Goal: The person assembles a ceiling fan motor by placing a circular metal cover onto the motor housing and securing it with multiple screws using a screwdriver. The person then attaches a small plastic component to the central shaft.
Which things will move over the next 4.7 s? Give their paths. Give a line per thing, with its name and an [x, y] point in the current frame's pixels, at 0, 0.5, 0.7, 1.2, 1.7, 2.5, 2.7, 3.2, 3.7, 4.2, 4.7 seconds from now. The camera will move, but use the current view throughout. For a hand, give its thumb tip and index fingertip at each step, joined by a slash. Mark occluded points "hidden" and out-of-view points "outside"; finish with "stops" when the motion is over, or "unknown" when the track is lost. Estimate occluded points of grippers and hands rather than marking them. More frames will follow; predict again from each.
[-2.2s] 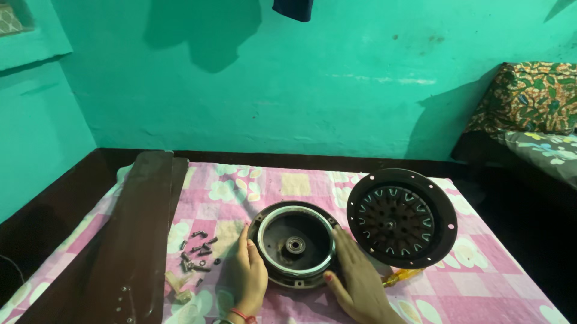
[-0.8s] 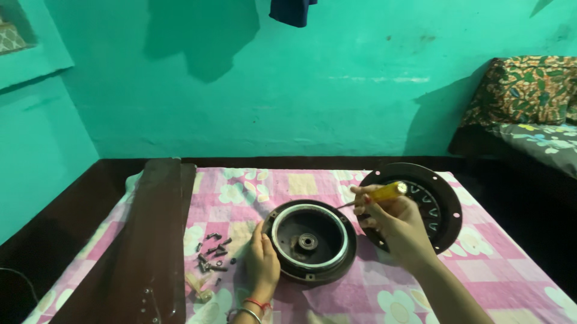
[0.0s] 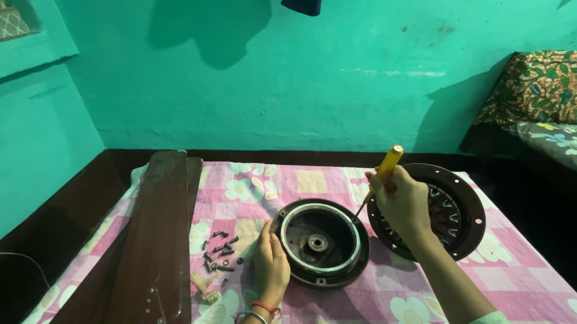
yellow-handled screwdriver: [381, 176] [376, 176] [367, 174] [332, 155] [293, 168] [286, 168] [296, 174] [352, 233] stops
right hand: [369, 175]/[378, 173] [365, 178]/[397, 139] [357, 178]/[374, 137] [328, 160]/[353, 119] [287, 175]/[308, 139] [279, 180]/[298, 138] [289, 179]/[315, 139] [332, 246]/[366, 186] [327, 245]/[360, 187] [333, 252]/[356, 188] [333, 252]/[350, 190]

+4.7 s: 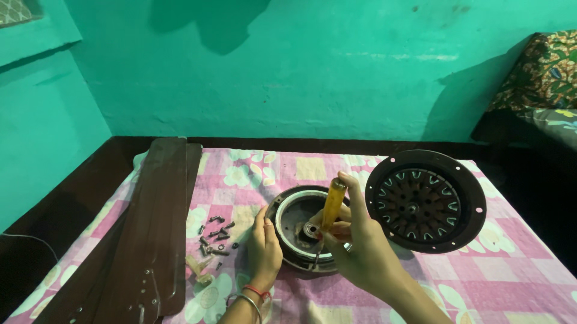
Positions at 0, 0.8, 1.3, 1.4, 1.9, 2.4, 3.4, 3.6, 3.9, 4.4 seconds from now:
yellow-handled screwdriver: [330, 214] [382, 283] outside outside outside [363, 304] [374, 308] stops
round motor cover with shaft rod: [425, 201] [425, 201] [425, 201] [425, 201] [425, 201] [425, 201] [416, 198] [417, 198] [423, 198] [436, 208]
left hand: [266, 219]/[267, 205] [268, 218]/[268, 205] [269, 218]/[268, 205] [270, 217]/[269, 205] [271, 216]/[268, 204] [271, 215]/[266, 205] [345, 245]/[349, 222] [364, 245]/[367, 228] [424, 226]/[417, 201] [431, 212]/[431, 203]
right hand: [324, 235]/[343, 173] [395, 276]/[349, 248] [384, 304]/[362, 286] [376, 313]/[359, 300] outside [347, 310]/[329, 304] [453, 200]/[434, 194] [453, 194]/[429, 187] [454, 194]/[429, 185] [466, 192]/[433, 186]

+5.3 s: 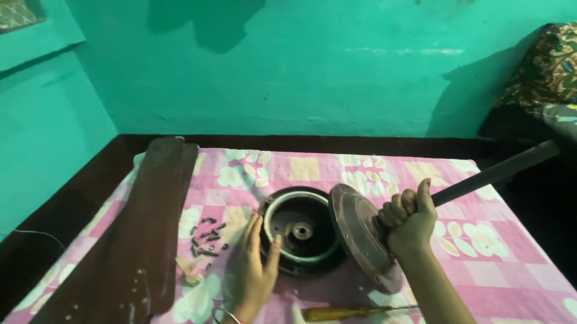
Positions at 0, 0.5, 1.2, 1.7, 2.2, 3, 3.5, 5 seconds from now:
round motor cover with shaft rod: [371, 238] [360, 237] [302, 218] [295, 224] stops
left hand: [279, 236]/[258, 212] [295, 263]/[258, 212] [300, 277]/[235, 216] [300, 276]/[234, 218] [301, 276]/[235, 217] [301, 280]/[238, 214] [304, 279]/[236, 214] [302, 274]/[249, 213]
right hand: [433, 180]/[415, 211] [402, 184]/[392, 217] [300, 168]/[307, 188] [292, 168]/[298, 191] [295, 169]/[300, 196] [297, 248]/[319, 194] [305, 273]/[336, 209] [304, 278]/[341, 205]

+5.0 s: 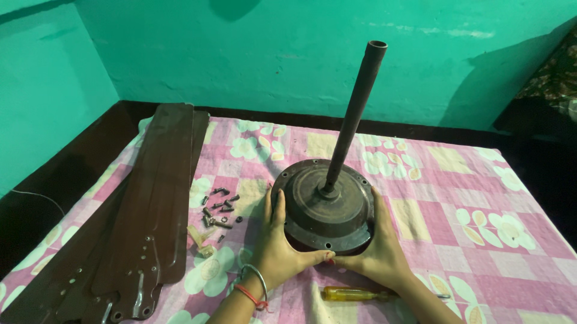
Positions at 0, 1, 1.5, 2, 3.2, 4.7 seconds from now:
left hand: [328, 256]/[275, 188] [224, 212]/[223, 214] [230, 214]/[228, 218] [333, 246]/[328, 248] [328, 247]/[327, 243] [213, 202]/[209, 202]
right hand: [330, 260]/[376, 186] [332, 259]/[357, 194] stops

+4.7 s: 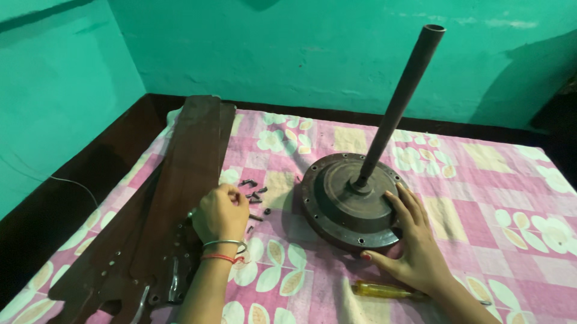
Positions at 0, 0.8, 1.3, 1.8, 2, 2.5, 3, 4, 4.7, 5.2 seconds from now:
yellow-handled screwdriver: [401, 293] [401, 293] [407, 296] [315, 170] [292, 154] [307, 163] [304, 118] [377, 150] [390, 157] [389, 160]
small metal screw: [238, 196] [379, 239] [417, 206] [421, 192] [404, 165] [376, 216] [361, 229] [357, 235] hidden hidden
left hand: [242, 193]/[238, 193] [377, 251]/[381, 235] [397, 314]/[389, 297] [326, 146]/[321, 110] [308, 129]/[305, 101] [322, 160]/[322, 119] [321, 124]/[313, 53] [397, 161]/[403, 85] [412, 174]/[421, 100] [406, 175]/[418, 105]
right hand: [367, 254]/[388, 193] [385, 237]/[376, 228] [431, 204]/[424, 196] [424, 195]/[424, 184] [405, 171]/[407, 156] [382, 225]/[379, 211] [366, 237]/[365, 222] [363, 243]/[362, 228] stops

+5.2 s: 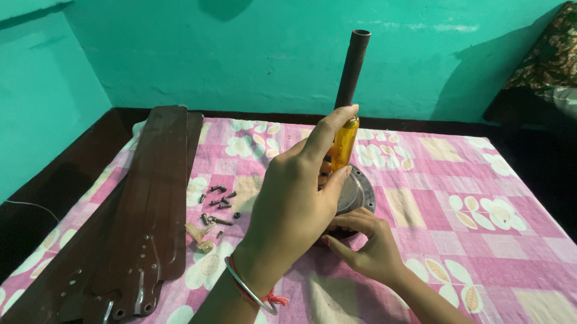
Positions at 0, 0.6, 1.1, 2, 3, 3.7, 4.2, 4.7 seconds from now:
yellow-handled screwdriver: [342, 155] [346, 155] [349, 161] [353, 150] [357, 145] [360, 143] [360, 147] [358, 142]
left hand: [352, 168]/[352, 102] [353, 170]/[357, 103] [361, 171]/[363, 112] [358, 163]/[356, 105] [367, 153]/[367, 103] [366, 154]/[366, 101] [368, 157]/[363, 107] [363, 155]/[362, 104]

